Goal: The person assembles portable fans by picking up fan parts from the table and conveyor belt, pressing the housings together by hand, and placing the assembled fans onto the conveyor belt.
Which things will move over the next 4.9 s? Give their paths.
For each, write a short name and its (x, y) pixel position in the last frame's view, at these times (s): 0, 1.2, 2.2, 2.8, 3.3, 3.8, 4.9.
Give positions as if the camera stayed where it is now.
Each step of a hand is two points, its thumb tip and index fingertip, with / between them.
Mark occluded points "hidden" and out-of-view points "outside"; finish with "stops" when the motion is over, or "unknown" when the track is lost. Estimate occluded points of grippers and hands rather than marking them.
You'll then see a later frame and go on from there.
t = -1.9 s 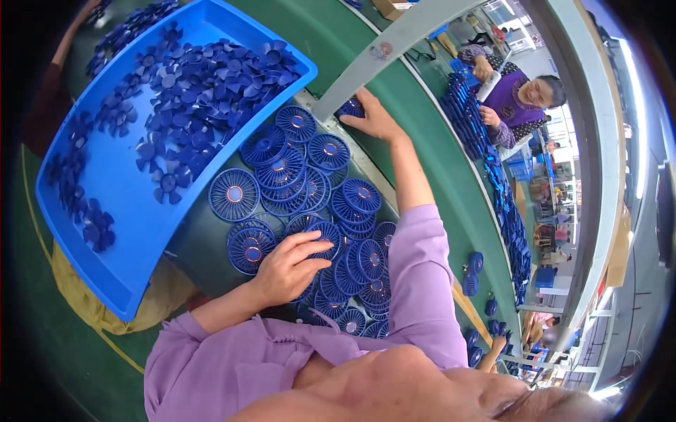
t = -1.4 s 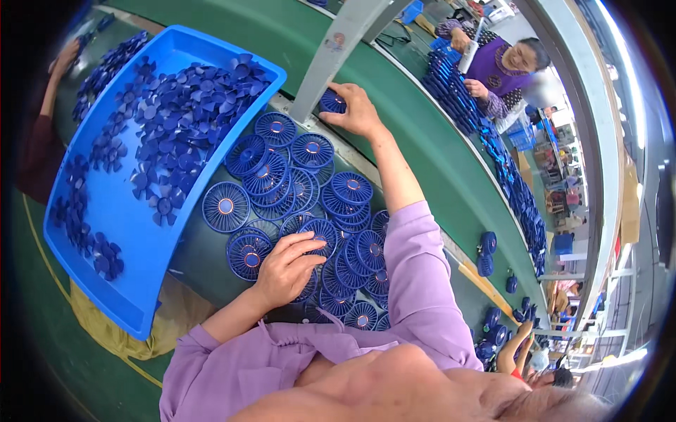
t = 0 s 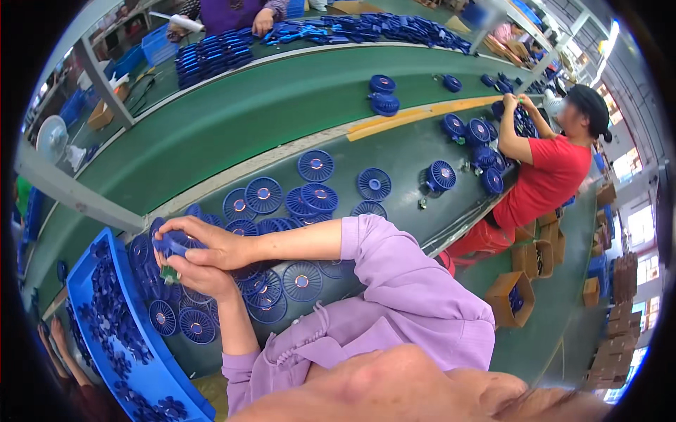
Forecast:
blue fan housing with blades: (172, 248) (350, 89) stops
round blue fan grille: (180, 242) (349, 87) stops
round blue fan grille: hidden hidden (352, 167) (361, 159) (377, 149) (317, 156) (311, 159)
left hand: (167, 258)/(162, 233) (287, 348)/(405, 292) (343, 298)/(348, 269) (341, 271)/(346, 254) (355, 277)/(354, 266) (344, 270)/(342, 270) (340, 279)/(339, 273)
right hand: (187, 264)/(163, 230) (358, 115)/(359, 104) (343, 177)/(352, 149) (350, 168)/(360, 144) (363, 153)/(367, 138) (312, 165)/(313, 140) (305, 170)/(308, 143)

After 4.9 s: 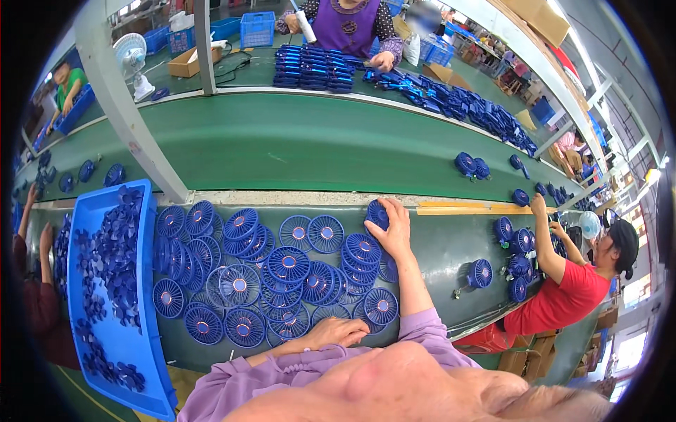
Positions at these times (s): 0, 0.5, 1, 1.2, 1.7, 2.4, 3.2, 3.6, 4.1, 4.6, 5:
blue fan housing with blades: (115, 175) (115, 175) (115, 175) (115, 175) (115, 175) (115, 175) (115, 175) (115, 175) (115, 175) (115, 175) (154, 166)
left hand: (362, 335)/(364, 329) (359, 336)/(361, 329) (359, 336)/(361, 329) (359, 336)/(360, 329) (359, 336)/(361, 329) (368, 333)/(369, 328) (366, 312)/(368, 309) (364, 310)/(368, 308) (366, 314)/(372, 311) (324, 271)/(330, 263) (207, 153)/(207, 140)

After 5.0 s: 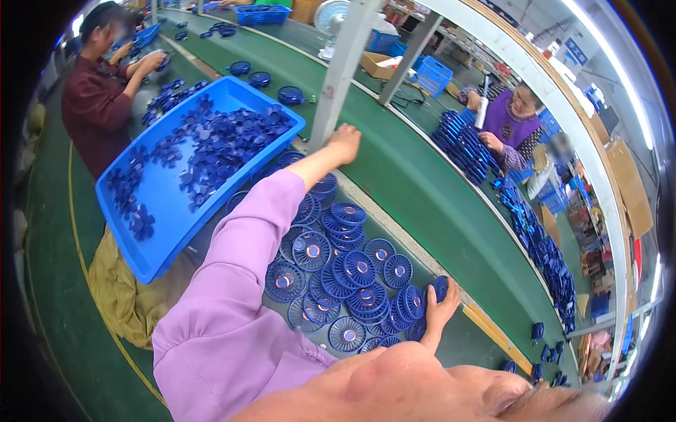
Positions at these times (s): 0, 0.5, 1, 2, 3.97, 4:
blue fan housing with blades: (324, 134) (345, 150) (393, 215) (371, 240) (450, 241) (450, 241)
round blue fan grille: (439, 289) (443, 295) (433, 262) (373, 242) (452, 239) (452, 239)
blue fan housing with blades: (290, 95) (290, 95) (290, 95) (290, 95) (333, 138) (337, 140)
round blue fan grille: hidden hidden hidden (424, 290) (409, 291) (412, 293)
left hand: (346, 145)/(353, 136) (342, 134)/(345, 130) (383, 211)/(395, 208) (381, 231)/(390, 224) (336, 127)/(343, 118) (337, 130)/(341, 122)
right hand: (427, 287)/(446, 276) (446, 290)/(450, 286) (439, 261)/(452, 251) (389, 260)/(398, 227) (402, 293)/(417, 276) (402, 295)/(418, 279)

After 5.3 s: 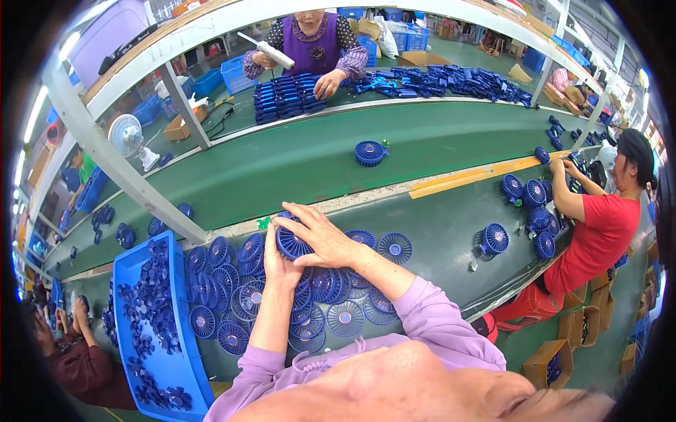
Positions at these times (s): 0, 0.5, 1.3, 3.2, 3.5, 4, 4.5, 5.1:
blue fan housing with blades: (289, 239) (282, 244) (385, 152) stops
round blue fan grille: (295, 237) (289, 242) (385, 150) stops
blue fan housing with blades: (185, 212) (185, 212) (195, 216) (289, 225) (288, 219) (347, 176) (379, 157) (379, 157)
round blue fan grille: hidden hidden hidden (298, 218) (296, 212) (346, 173) (383, 155) (383, 155)
blue fan housing with blades: hidden hidden hidden (196, 213) (196, 213) (196, 213) (209, 205) (237, 222)
round blue fan grille: hidden hidden hidden hidden hidden (369, 235) (365, 239) (319, 209)
left hand: (267, 225)/(283, 213) (267, 240)/(264, 220) (215, 199)/(200, 187) (281, 224)/(277, 204) (280, 223)/(283, 205) (238, 196)/(227, 185) (211, 192)/(212, 186) (250, 222)/(254, 204)
right hand: (292, 264)/(278, 219) (294, 266)/(278, 221) (323, 225)/(321, 196) (301, 229)/(290, 196) (300, 235)/(295, 196) (357, 183)/(367, 157) (359, 254)/(351, 226) (312, 233)/(305, 195)

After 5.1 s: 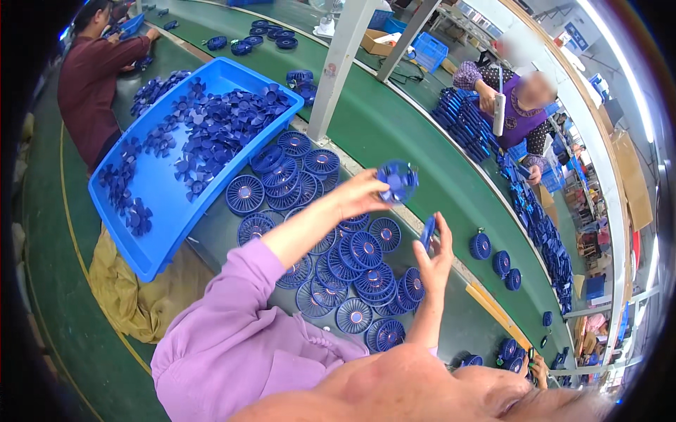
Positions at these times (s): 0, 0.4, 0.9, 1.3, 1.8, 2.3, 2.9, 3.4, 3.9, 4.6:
blue fan housing with blades: (396, 181) (383, 223) (384, 204) (440, 214) (475, 232) stops
round blue fan grille: (430, 234) (385, 226) (387, 208) (442, 214) (477, 231) stops
blue fan housing with blades: hidden hidden hidden hidden hidden (365, 92) (417, 210) (426, 224) (429, 228) (400, 235)
round blue fan grille: (383, 234) (383, 234) (383, 234) (383, 234) (388, 234) (385, 232) (421, 210) (430, 225) (436, 232) (405, 237)
left hand: (383, 182)/(394, 172) (380, 198)/(397, 204) (372, 200)/(377, 182) (389, 179)/(390, 155) (357, 100)/(346, 82) (359, 89)/(351, 76) (408, 178)/(423, 188) (406, 215)/(412, 196) (400, 216)/(408, 192) (399, 248)/(415, 219)
right hand: (410, 244)/(435, 216) (363, 241)/(386, 201) (374, 224)/(395, 189) (429, 214)/(448, 200) (372, 253)/(384, 225) (364, 256)/(375, 220) (394, 220)/(430, 187) (426, 213)/(413, 190) (409, 237)/(431, 193) (425, 221)/(394, 205)

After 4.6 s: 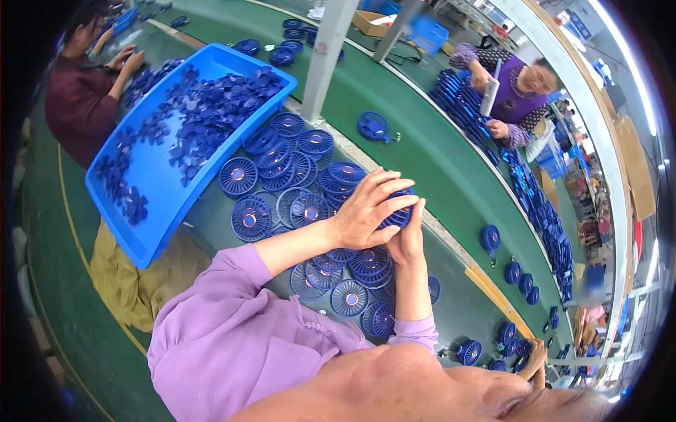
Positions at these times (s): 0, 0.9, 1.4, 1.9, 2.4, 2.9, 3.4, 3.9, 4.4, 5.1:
blue fan housing with blades: (395, 209) (434, 227) (461, 195) (513, 266) stops
round blue fan grille: (399, 209) (427, 224) (465, 197) (515, 266) stops
blue fan housing with blades: (373, 127) (373, 127) (373, 127) (408, 157) (404, 156) (369, 175) (388, 201) (372, 206) (417, 179) (462, 215)
round blue fan grille: hidden (414, 264) (414, 264) (414, 264) (419, 246) (422, 191) (401, 204) (377, 207) (421, 180) (464, 213)
blue fan housing with blades: hidden hidden hidden hidden hidden (364, 96) (364, 96) (364, 96) (364, 96) (360, 119)
left hand: (397, 224)/(412, 194) (355, 170)/(370, 166) (402, 159)/(402, 147) (405, 145)/(407, 139) (382, 131)/(390, 141) (336, 146)/(363, 146) (369, 171)/(389, 175) (357, 178)/(372, 178) (390, 166)/(386, 153) (351, 105)/(346, 100)
right hand: (424, 198)/(392, 182) (351, 214)/(392, 174) (428, 182)/(450, 172) (405, 302)/(428, 277) (394, 247)/(419, 231) (422, 191)/(417, 178) (410, 198)/(412, 183) (360, 230)/(385, 182) (412, 183)/(430, 166) (423, 213)/(428, 206)

